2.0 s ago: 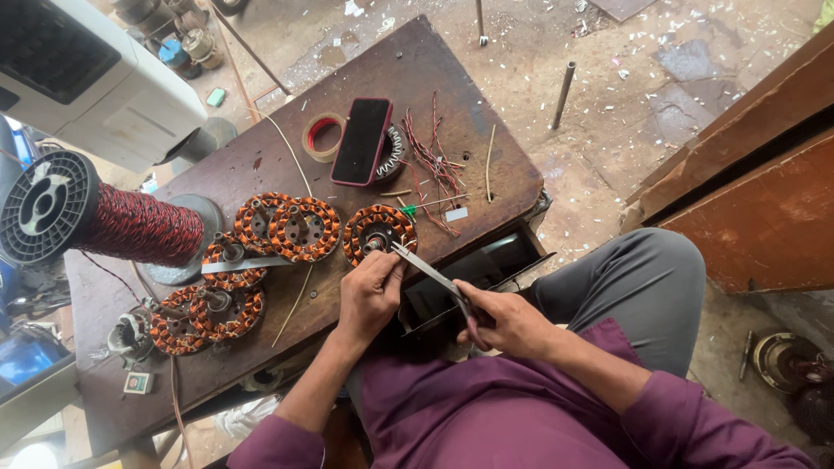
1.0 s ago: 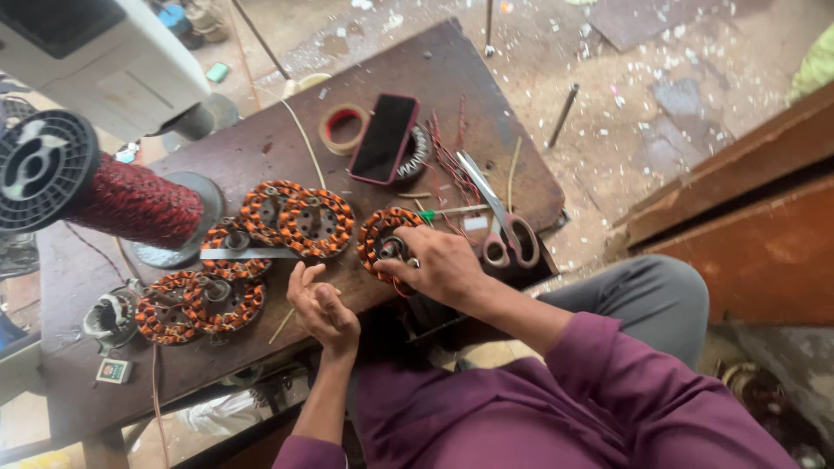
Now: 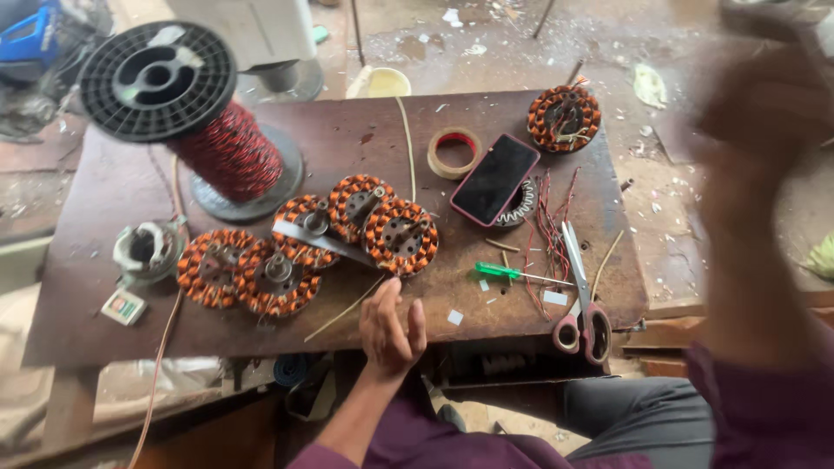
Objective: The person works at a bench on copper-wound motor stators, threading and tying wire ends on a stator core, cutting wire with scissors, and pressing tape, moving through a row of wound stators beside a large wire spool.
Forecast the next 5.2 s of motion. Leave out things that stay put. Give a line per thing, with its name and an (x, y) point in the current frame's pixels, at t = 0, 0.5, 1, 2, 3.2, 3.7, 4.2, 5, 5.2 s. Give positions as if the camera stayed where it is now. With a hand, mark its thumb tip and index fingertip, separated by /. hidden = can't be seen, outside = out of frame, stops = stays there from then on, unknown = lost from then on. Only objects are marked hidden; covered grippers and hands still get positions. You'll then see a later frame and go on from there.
copper-wound stator: (400, 237) (400, 237) (415, 247) (451, 296) (439, 298) (442, 296) (446, 295) stops
left hand: (416, 300)/(396, 281) (426, 349)/(409, 329) (473, 269)/(463, 249) (455, 343)/(451, 313) (480, 395)/(472, 377) (479, 372)/(463, 334) (477, 350)/(470, 341) (472, 347)/(465, 330) (474, 349)/(468, 329)
right hand: (673, 51)/outside outside outside (612, 445)/(621, 419) (490, 357)/(489, 341) (492, 363)/(486, 339) (491, 352)/(487, 340) (476, 350)/(479, 337) (485, 356)/(486, 337)

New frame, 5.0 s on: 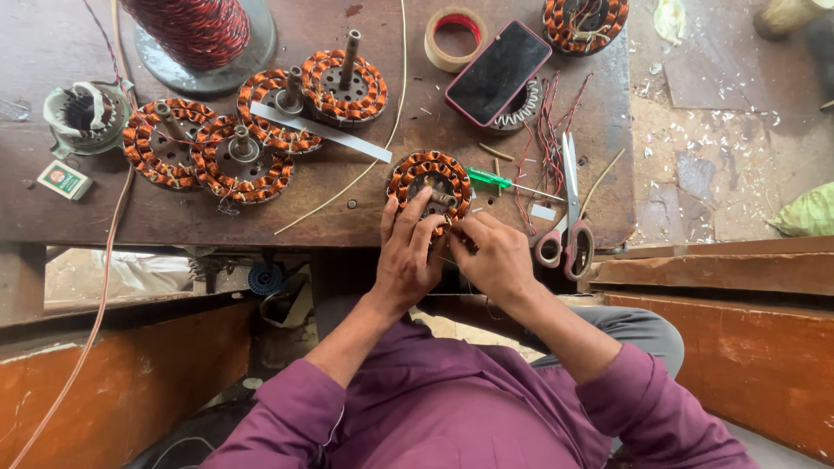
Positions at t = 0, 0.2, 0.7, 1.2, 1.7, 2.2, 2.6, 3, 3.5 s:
short black wire: hidden hidden hidden hidden hidden hidden (600, 139) (609, 170) (620, 195)
left hand: (445, 235)/(440, 215) (448, 237)/(444, 214) (458, 236)/(460, 220) (454, 225)/(458, 219) (439, 253)/(440, 232) (550, 208)/(554, 194) (606, 131)/(597, 137) (635, 104)/(634, 126) (629, 144)/(631, 156)
right hand: (449, 239)/(454, 226) (458, 245)/(461, 227) (479, 236)/(479, 227) (466, 229)/(469, 219) (559, 119)/(565, 123) (597, 109)/(591, 112) (615, 125)/(629, 102) (618, 186)/(633, 166) (617, 228)/(634, 218)

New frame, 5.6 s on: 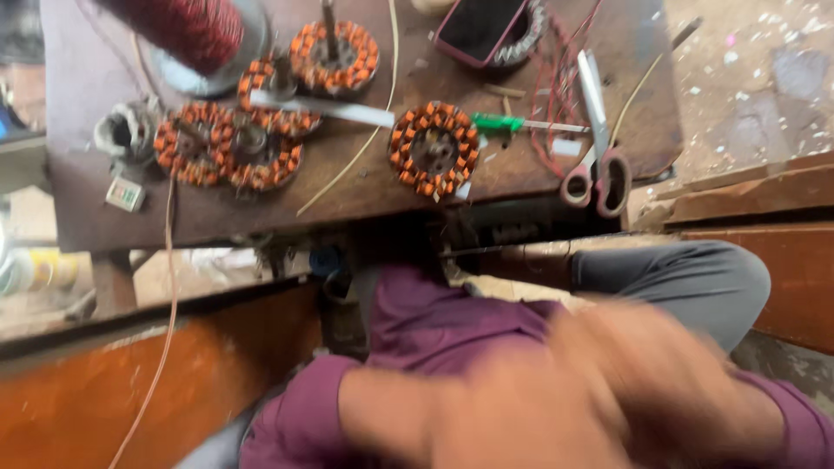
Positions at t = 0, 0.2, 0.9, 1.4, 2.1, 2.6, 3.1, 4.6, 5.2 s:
short black wire: hidden (464, 248) (468, 183) (459, 179) (458, 188) (460, 180) stops
left hand: outside/(647, 462) (443, 271)/(449, 261) (474, 195)/(469, 186) (458, 194)/(461, 172) (461, 199)/(461, 174) (463, 198)/(466, 174) (459, 204)/(464, 174) (465, 193)/(466, 187) (460, 192)/(461, 189)
right hand: (570, 370)/(569, 359) (514, 259)/(503, 242) (483, 192)/(484, 160) (475, 179)/(479, 183) (479, 183)/(482, 187) (473, 190)/(476, 180) (479, 173)/(483, 184) (480, 188)/(481, 183) (485, 174)/(488, 167)

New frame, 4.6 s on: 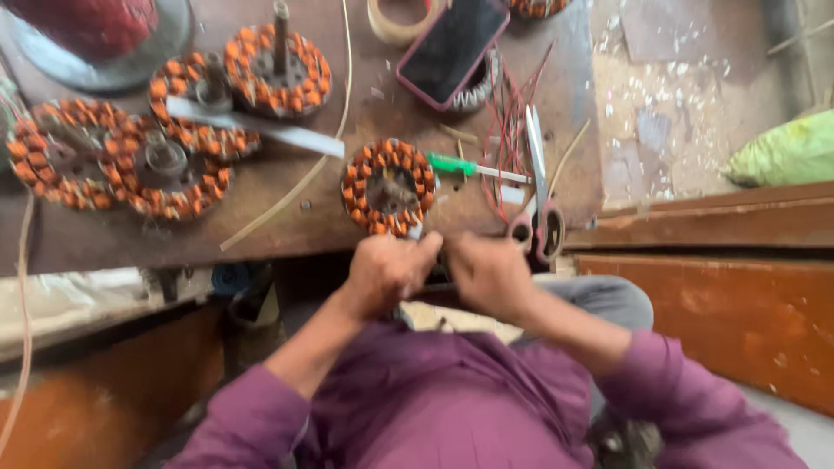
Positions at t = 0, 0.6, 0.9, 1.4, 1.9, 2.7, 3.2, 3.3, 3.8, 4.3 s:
short black wire: (439, 248) (437, 249) (436, 249) (434, 250) (433, 251) (392, 262) (366, 248) (366, 248) (403, 255) (404, 268)
left hand: (430, 250)/(432, 245) (426, 250)/(429, 248) (443, 261)/(423, 244) (421, 257)/(429, 241) (421, 256)/(429, 240) (364, 299)/(371, 284) (309, 245)/(310, 226) (308, 246)/(314, 229) (382, 272)/(378, 292) (537, 385)/(552, 349)
right hand: (446, 247)/(447, 242) (453, 235)/(456, 228) (484, 211)/(484, 180) (442, 245)/(444, 251) (447, 256)/(449, 244) (433, 247)/(430, 244) (434, 242)/(435, 224) (431, 242)/(432, 229) (436, 206)/(432, 236) (507, 117)/(519, 120)

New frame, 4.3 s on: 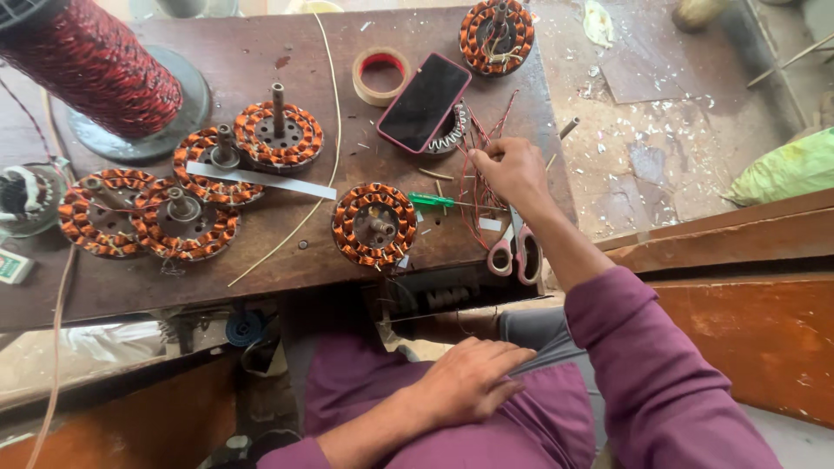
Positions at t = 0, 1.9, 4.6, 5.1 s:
left hand: (518, 392)/(529, 356) (434, 383)/(440, 377) unknown
right hand: (470, 152)/(483, 154) (390, 303)/(402, 282) unknown

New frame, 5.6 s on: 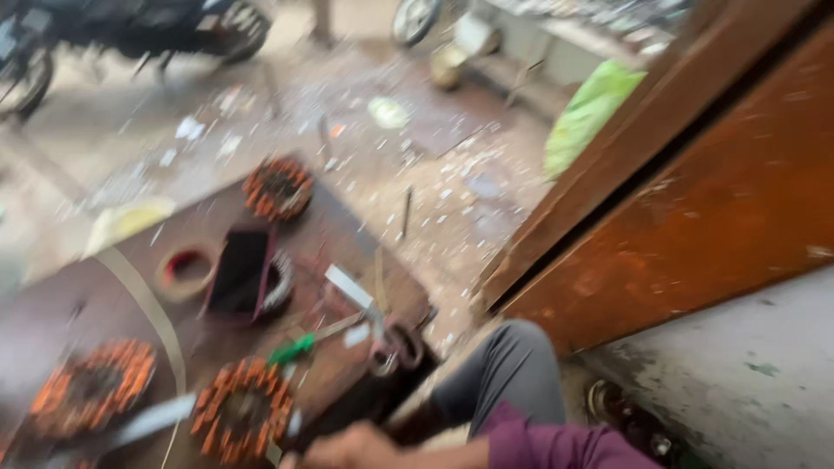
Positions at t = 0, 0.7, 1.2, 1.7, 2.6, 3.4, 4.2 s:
left hand: (299, 435)/(276, 415) outside outside outside outside outside outside
right hand: (305, 468)/(304, 467) outside outside outside/(305, 461) outside (292, 461)/(294, 456) (296, 290)/(302, 287)

